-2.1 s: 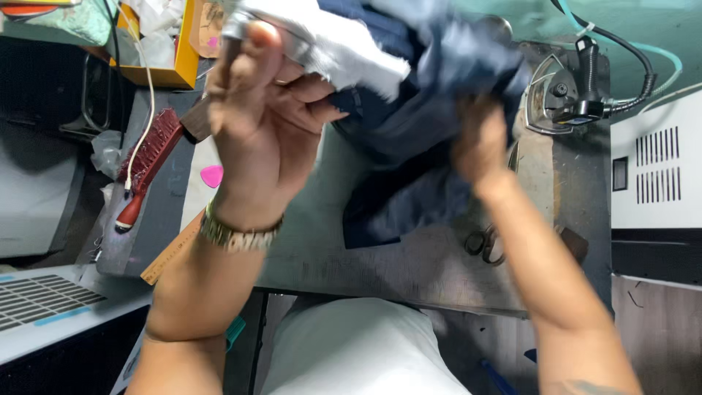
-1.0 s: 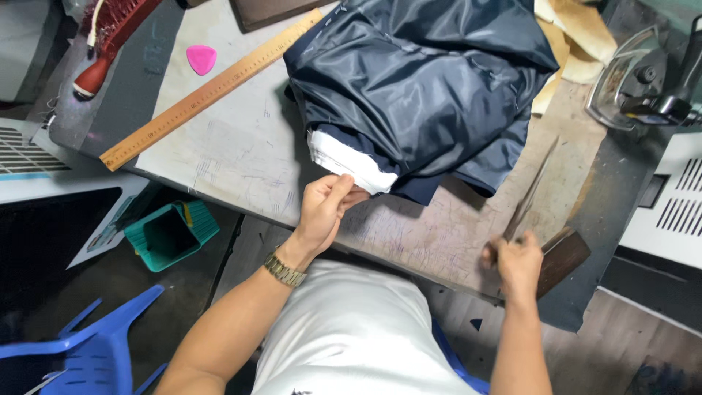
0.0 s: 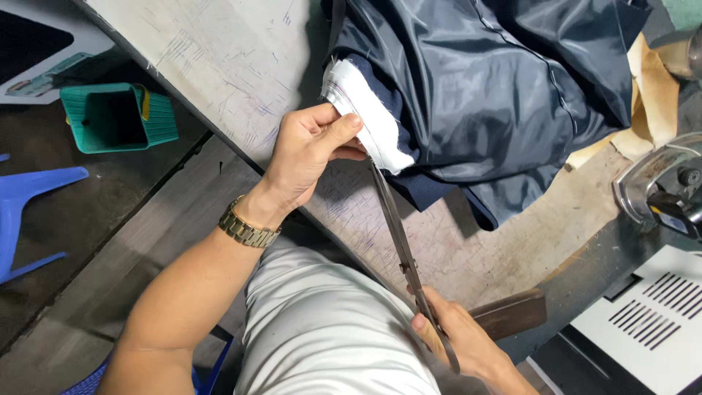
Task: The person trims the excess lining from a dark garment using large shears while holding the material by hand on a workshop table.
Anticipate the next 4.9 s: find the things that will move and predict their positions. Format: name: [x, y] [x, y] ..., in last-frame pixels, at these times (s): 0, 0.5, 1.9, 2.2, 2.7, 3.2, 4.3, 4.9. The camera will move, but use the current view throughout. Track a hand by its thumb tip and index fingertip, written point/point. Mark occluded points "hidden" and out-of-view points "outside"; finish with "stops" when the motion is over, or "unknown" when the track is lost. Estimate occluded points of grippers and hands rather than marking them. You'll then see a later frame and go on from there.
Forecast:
dark navy lined jacket: [483, 93] [483, 87] [476, 72] [475, 67] [479, 63] [477, 60] stops
large tailor's shears: [408, 267] [409, 264] [406, 242] [407, 239] [403, 232] [403, 233] [401, 229] [400, 225]
left hand: [359, 120]/[366, 127] [364, 126]/[371, 131] [365, 125]/[368, 138] [358, 113]/[363, 130] [355, 115]/[356, 134] [351, 97]/[354, 116] stops
right hand: [415, 319]/[405, 302] [412, 320]/[411, 302] [406, 287]/[411, 283] [407, 285]/[416, 285] [403, 278]/[407, 269] [402, 275]/[410, 274] [399, 271]/[411, 272] [398, 267]/[408, 267]

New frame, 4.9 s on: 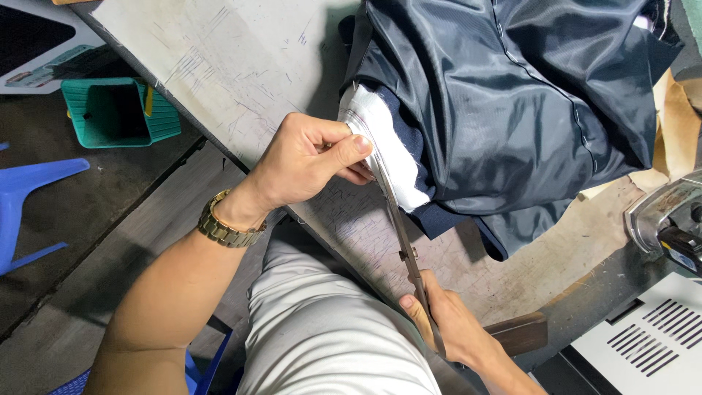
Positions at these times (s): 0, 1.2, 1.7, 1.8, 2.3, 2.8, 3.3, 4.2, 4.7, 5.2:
dark navy lined jacket: [507, 113] [507, 112] [507, 113] [506, 112] [500, 113] [501, 112] [510, 108] [515, 137] [527, 151] [534, 148]
large tailor's shears: [408, 253] [407, 248] [406, 248] [405, 247] [403, 246] [402, 243] [426, 259] [409, 274] [392, 281] [388, 267]
left hand: [371, 147]/[376, 163] [369, 133]/[376, 150] [372, 140]/[366, 162] [375, 147]/[365, 170] [379, 175]/[340, 187] [384, 169]/[328, 180] [373, 49]/[375, 28] [384, 192]/[385, 187] [389, 180]/[382, 184] [396, 168]/[397, 130]
right hand: [404, 298]/[414, 296] [401, 293]/[414, 293] [399, 291]/[416, 295] [399, 290]/[415, 293] [397, 288]/[413, 291] [398, 285]/[415, 287] [419, 301]/[432, 305] [406, 320]/[405, 303] [390, 327]/[386, 308] [384, 314]/[380, 298]

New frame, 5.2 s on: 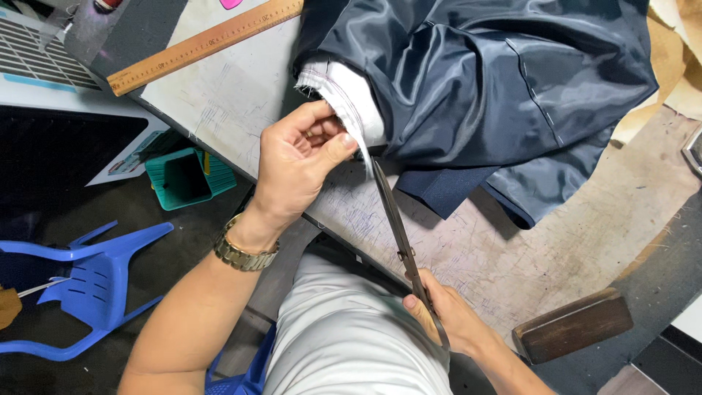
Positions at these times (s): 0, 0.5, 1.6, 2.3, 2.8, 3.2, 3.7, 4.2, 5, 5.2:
dark navy lined jacket: [477, 88] [462, 73] [424, 22] [427, 25] [424, 31] [422, 21] [476, 57] [497, 75] [513, 81] [509, 72]
large tailor's shears: [407, 253] [396, 238] [392, 210] [392, 209] [393, 207] [402, 204] [436, 239] [441, 264] [401, 260] [394, 254]
left hand: [356, 140]/[349, 108] [339, 134]/[340, 124] [305, 70]/[307, 92] [337, 110]/[332, 106] [333, 116]/[318, 129] [284, 50]/[296, 50] [369, 125]/[379, 122] [426, 155]/[380, 173] [399, 141]/[412, 121] [399, 143]/[404, 123]
right hand: [407, 299]/[407, 287] [398, 281]/[403, 274] [392, 253]/[401, 247] [388, 248]/[398, 242] [391, 246]/[406, 243] [403, 244]/[416, 242] [431, 285]/[434, 278] [428, 301]/[430, 297] [397, 308]/[394, 294] [387, 302]/[384, 284]

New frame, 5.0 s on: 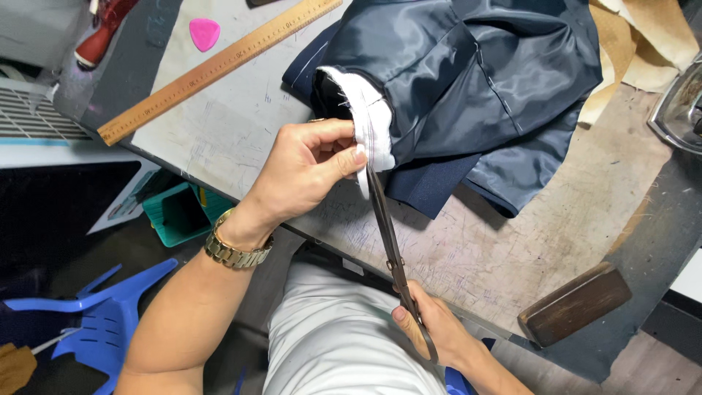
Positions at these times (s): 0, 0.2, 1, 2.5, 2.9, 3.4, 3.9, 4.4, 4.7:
dark navy lined jacket: [461, 88] [455, 80] [456, 69] [455, 60] [458, 59] [454, 57] [454, 62] [450, 59] [449, 55]
large tailor's shears: [395, 263] [387, 259] [380, 244] [385, 238] stops
left hand: [369, 155]/[378, 135] [369, 156]/[371, 137] [374, 139]/[356, 149] [374, 125]/[360, 138] [379, 130]/[366, 122] [389, 140]/[361, 152] [370, 127]/[362, 133] [381, 141]/[373, 114] [381, 131]/[338, 149]
right hand: [396, 310]/[393, 297] [386, 305]/[383, 289] [371, 289]/[376, 282] [375, 279]/[382, 272] [375, 273]/[383, 273] stops

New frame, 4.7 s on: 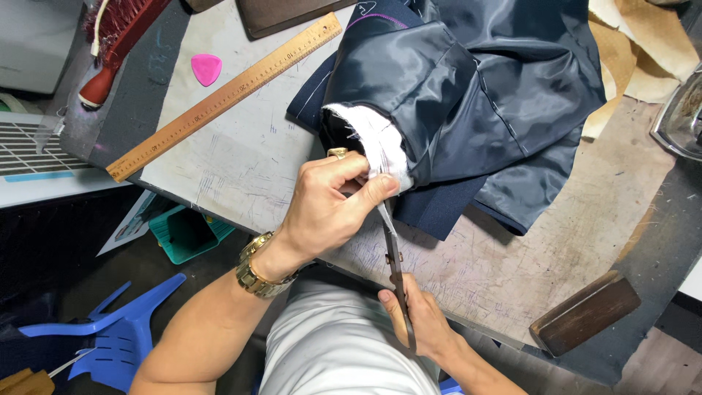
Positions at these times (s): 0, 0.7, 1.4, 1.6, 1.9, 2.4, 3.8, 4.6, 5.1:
dark navy lined jacket: [461, 108] [465, 125] [469, 135] [468, 132] [467, 130] [462, 128] [461, 125] [457, 125] [454, 122]
large tailor's shears: [394, 258] [430, 293] [410, 283] [406, 282] [404, 281] [401, 277] [404, 271] [402, 270] [396, 267]
left hand: [396, 179]/[354, 199] [393, 215]/[390, 220] [385, 211]/[379, 223] [382, 205]/[374, 217] [380, 198]/[370, 208] [375, 199]/[366, 209] [379, 196]/[373, 204] [373, 193]/[365, 205] [365, 184]/[359, 195]
right hand: [385, 295]/[392, 294] [432, 332]/[434, 320] [415, 325]/[416, 314] [407, 322]/[420, 322] [405, 321]/[413, 318] [400, 316]/[408, 312] [401, 308]/[411, 307] [400, 308]/[409, 308] [395, 307]/[404, 305]

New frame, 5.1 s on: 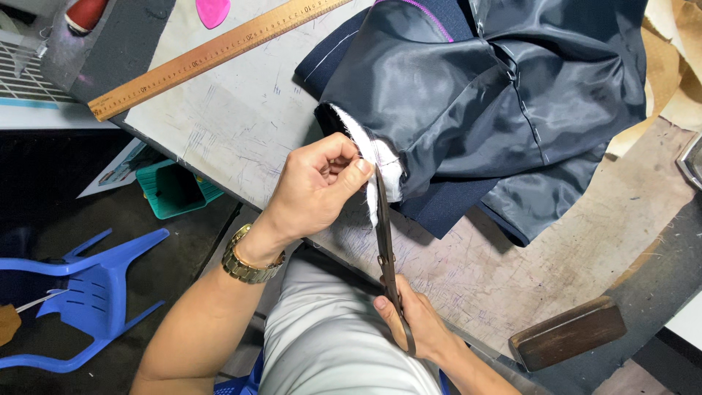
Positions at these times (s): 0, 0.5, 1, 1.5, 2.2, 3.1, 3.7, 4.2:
dark navy lined jacket: [483, 110] [482, 107] [481, 107] [481, 105] [483, 94] [485, 103] [475, 105] [475, 127]
large tailor's shears: [386, 259] [386, 256] [386, 257] [385, 252] [446, 283] outside [372, 74] [410, 203]
left hand: [369, 164]/[360, 175] [365, 160]/[354, 171] [364, 162]/[356, 172] [380, 177]/[364, 168] [397, 152]/[374, 164] [399, 202]/[397, 174] [358, 176]/[360, 176] [346, 208]/[337, 194]
right hand: [378, 300]/[388, 299] [378, 298]/[383, 290] [377, 298]/[386, 297] [376, 290]/[387, 295] [435, 317]/[447, 324] [416, 85]/[447, 57] [396, 133]/[422, 105] [383, 243]/[409, 231]

